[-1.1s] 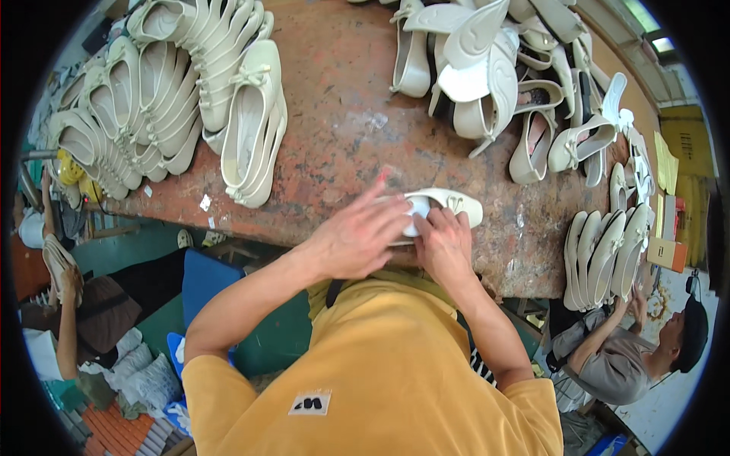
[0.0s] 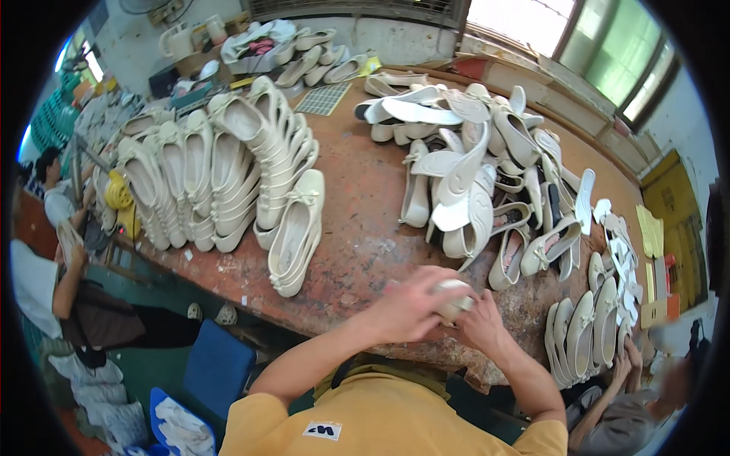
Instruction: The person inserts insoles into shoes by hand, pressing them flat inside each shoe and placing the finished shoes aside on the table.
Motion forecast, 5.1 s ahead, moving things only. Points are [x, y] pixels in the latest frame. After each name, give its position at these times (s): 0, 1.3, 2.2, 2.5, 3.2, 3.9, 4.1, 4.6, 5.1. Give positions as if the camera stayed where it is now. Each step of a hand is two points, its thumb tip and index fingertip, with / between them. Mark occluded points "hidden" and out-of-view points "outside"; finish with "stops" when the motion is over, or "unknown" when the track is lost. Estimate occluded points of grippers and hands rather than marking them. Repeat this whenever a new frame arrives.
cream ballet flat with bow: [449, 300] [291, 212] stops
bunch of cream and white insoles: [452, 188] [452, 188] [452, 188] [452, 188] [452, 188] [452, 188] [452, 188] [452, 188] [458, 219]
left hand: [437, 314]/[462, 284] outside unknown
right hand: [447, 333]/[446, 322] [667, 303]/[703, 235] unknown

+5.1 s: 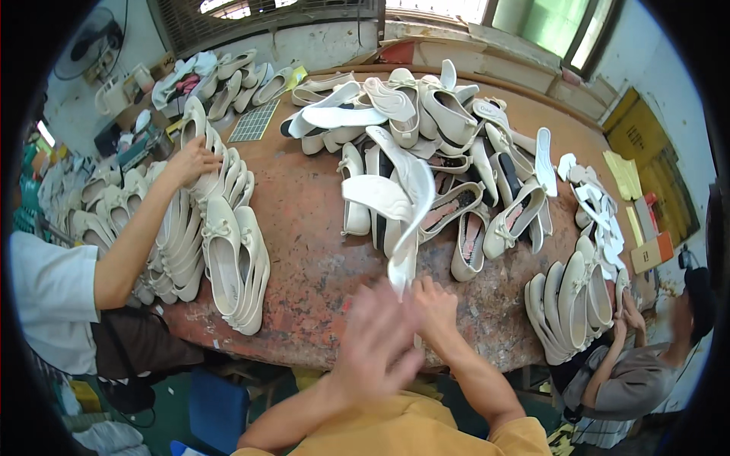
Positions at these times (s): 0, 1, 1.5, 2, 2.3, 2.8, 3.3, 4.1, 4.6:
bunch of cream and white insoles: [399, 217] [307, 233] [320, 230] stops
cream cushioned insole: hidden [388, 288] [452, 327] [456, 314] [439, 300] [377, 323] [381, 321] [377, 314] [383, 320]
cream ballet flat with bow: [449, 212] [449, 212] [484, 183] [391, 314] [369, 319] [365, 323] [364, 325] [351, 313] [366, 315]
left hand: [410, 367]/[421, 321] [325, 266]/[313, 247] [458, 214]/[458, 203] [348, 337]/[360, 331] [346, 359]/[346, 348] [338, 352]/[330, 324] [341, 359]/[342, 345] [361, 352]/[372, 320] [363, 352]/[378, 310]
right hand: [409, 295]/[417, 291] [408, 293]/[396, 277] [428, 336]/[451, 324] [446, 324]/[462, 312] [438, 320]/[445, 305] [367, 339]/[359, 336] [368, 340]/[362, 333] [388, 327]/[387, 321] [399, 331]/[404, 280]

